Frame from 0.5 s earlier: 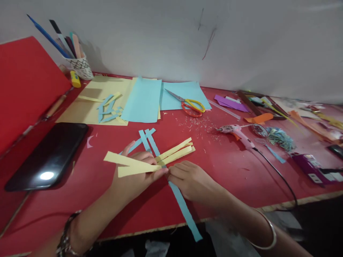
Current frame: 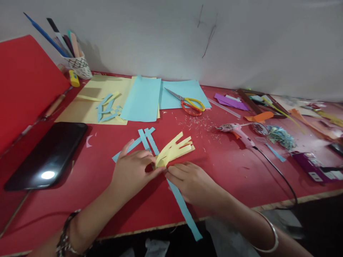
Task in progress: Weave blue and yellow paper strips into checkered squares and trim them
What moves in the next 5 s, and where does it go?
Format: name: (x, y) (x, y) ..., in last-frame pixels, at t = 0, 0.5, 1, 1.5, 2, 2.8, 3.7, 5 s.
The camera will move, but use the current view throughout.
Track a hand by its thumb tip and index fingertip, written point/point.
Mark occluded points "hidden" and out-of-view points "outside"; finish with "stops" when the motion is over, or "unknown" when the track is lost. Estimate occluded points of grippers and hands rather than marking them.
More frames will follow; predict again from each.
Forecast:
long blue paper strip: (171, 183) (172, 189) (171, 188) (171, 188) (170, 182) (168, 187) (166, 189) (166, 186)
left hand: (163, 162)/(153, 169) (154, 159)/(157, 160) (159, 157)/(157, 157) (152, 157)/(154, 156) (148, 156)/(151, 165) (150, 152)/(151, 168) (151, 152)/(151, 167) (150, 152)/(154, 161)
right hand: (174, 180)/(166, 179) (167, 184)/(159, 171) (165, 184)/(163, 170) (168, 182)/(160, 170) (172, 192)/(158, 187) (171, 186)/(164, 173) (162, 193)/(159, 187) (180, 151)/(177, 157)

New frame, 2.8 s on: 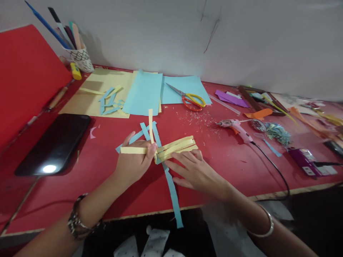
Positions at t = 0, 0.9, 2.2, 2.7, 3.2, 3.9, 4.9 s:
long blue paper strip: (169, 177) (167, 178) (168, 175) (168, 175) (168, 175) (167, 176) (159, 143)
left hand: (153, 143)/(153, 158) (153, 143)/(153, 158) (153, 143)/(156, 152) (159, 147)/(153, 157) (152, 145)/(156, 155) stops
right hand: (172, 176)/(166, 164) (163, 181)/(160, 176) (181, 144)/(177, 149) (165, 135)/(165, 146) (173, 144)/(176, 143) (168, 168)/(162, 174) (161, 177)/(161, 160)

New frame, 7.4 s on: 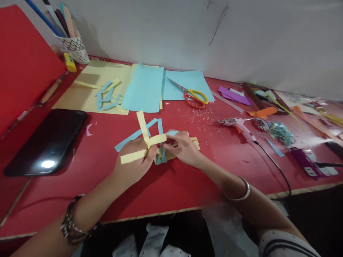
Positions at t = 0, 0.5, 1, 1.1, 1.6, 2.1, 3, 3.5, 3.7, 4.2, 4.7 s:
yellow and blue paper strip weave: (158, 151) (158, 150) (164, 149) stops
long blue paper strip: (162, 148) (162, 147) (159, 135) (159, 135) (164, 133) (168, 129) (167, 128) (163, 129) stops
folded blue paper strip: (136, 134) (136, 134) (136, 134) (136, 134) (136, 134) (148, 127) (150, 117) (149, 122) stops
left hand: (154, 144)/(155, 153) (156, 145)/(155, 154) (162, 158)/(156, 145) (159, 160)/(156, 147) (159, 156)/(161, 144) (149, 132)/(153, 126) (154, 149)/(157, 137) (157, 154)/(158, 141) (158, 156)/(158, 144) (157, 154)/(157, 148) (158, 152)/(157, 150)
right hand: (161, 144)/(163, 147) (162, 144)/(158, 131) (179, 137)/(173, 126) (193, 127)/(190, 118) (176, 141)/(171, 140) (167, 162)/(164, 142) (170, 147)/(164, 139) (168, 154)/(164, 139) (168, 160)/(165, 143) (163, 156)/(164, 145) (168, 154)/(165, 142)

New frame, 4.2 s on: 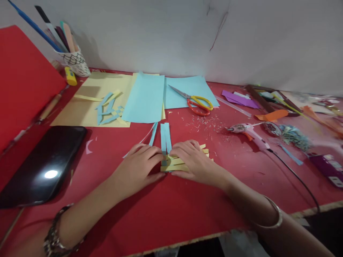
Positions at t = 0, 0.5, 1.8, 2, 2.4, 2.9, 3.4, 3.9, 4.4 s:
left hand: (162, 171)/(162, 163) (163, 168)/(162, 165) (162, 166)/(162, 171) (160, 167)/(159, 174) (161, 169)/(160, 173) (165, 167)/(162, 167) stops
right hand: (169, 173)/(169, 160) (174, 170)/(170, 157) (177, 169)/(177, 165) (177, 169)/(179, 168) (180, 163)/(184, 170) (181, 163)/(183, 170) (182, 163)/(181, 168) (185, 155)/(183, 158) (183, 157)/(177, 148)

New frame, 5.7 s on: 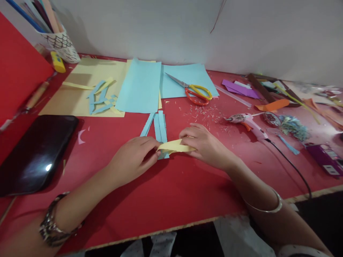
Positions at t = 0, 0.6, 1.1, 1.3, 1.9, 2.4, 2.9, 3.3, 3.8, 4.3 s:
long blue paper strip: (163, 131) (164, 131) (164, 131) (163, 132) (164, 130) (164, 131) (167, 132) (168, 133) (168, 132) (164, 155)
left hand: (160, 150)/(159, 153) (158, 149)/(154, 156) (158, 148)/(155, 156) (156, 147)/(155, 155) (152, 137)/(158, 142) (154, 139)/(157, 143) (156, 145)/(155, 149) (158, 145)/(156, 149) (157, 145)/(157, 149) (159, 152)/(157, 148)
right hand: (185, 146)/(182, 150) (177, 145)/(178, 147) (177, 145)/(178, 147) (178, 145)/(180, 147) (176, 141)/(179, 147) (176, 144)/(179, 149) (178, 153)/(181, 157) (180, 152)/(172, 146) (192, 143)/(179, 136) (170, 141)/(155, 131)

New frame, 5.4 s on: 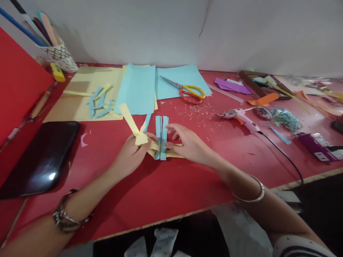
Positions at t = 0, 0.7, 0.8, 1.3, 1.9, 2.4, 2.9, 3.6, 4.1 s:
right hand: (166, 144)/(165, 130) (176, 140)/(174, 143) (173, 144)/(172, 146) (166, 147)/(168, 134) (169, 151)/(166, 139) (182, 143)/(182, 142) (172, 159)/(173, 147) (188, 143)/(180, 148) (167, 153)/(170, 150)

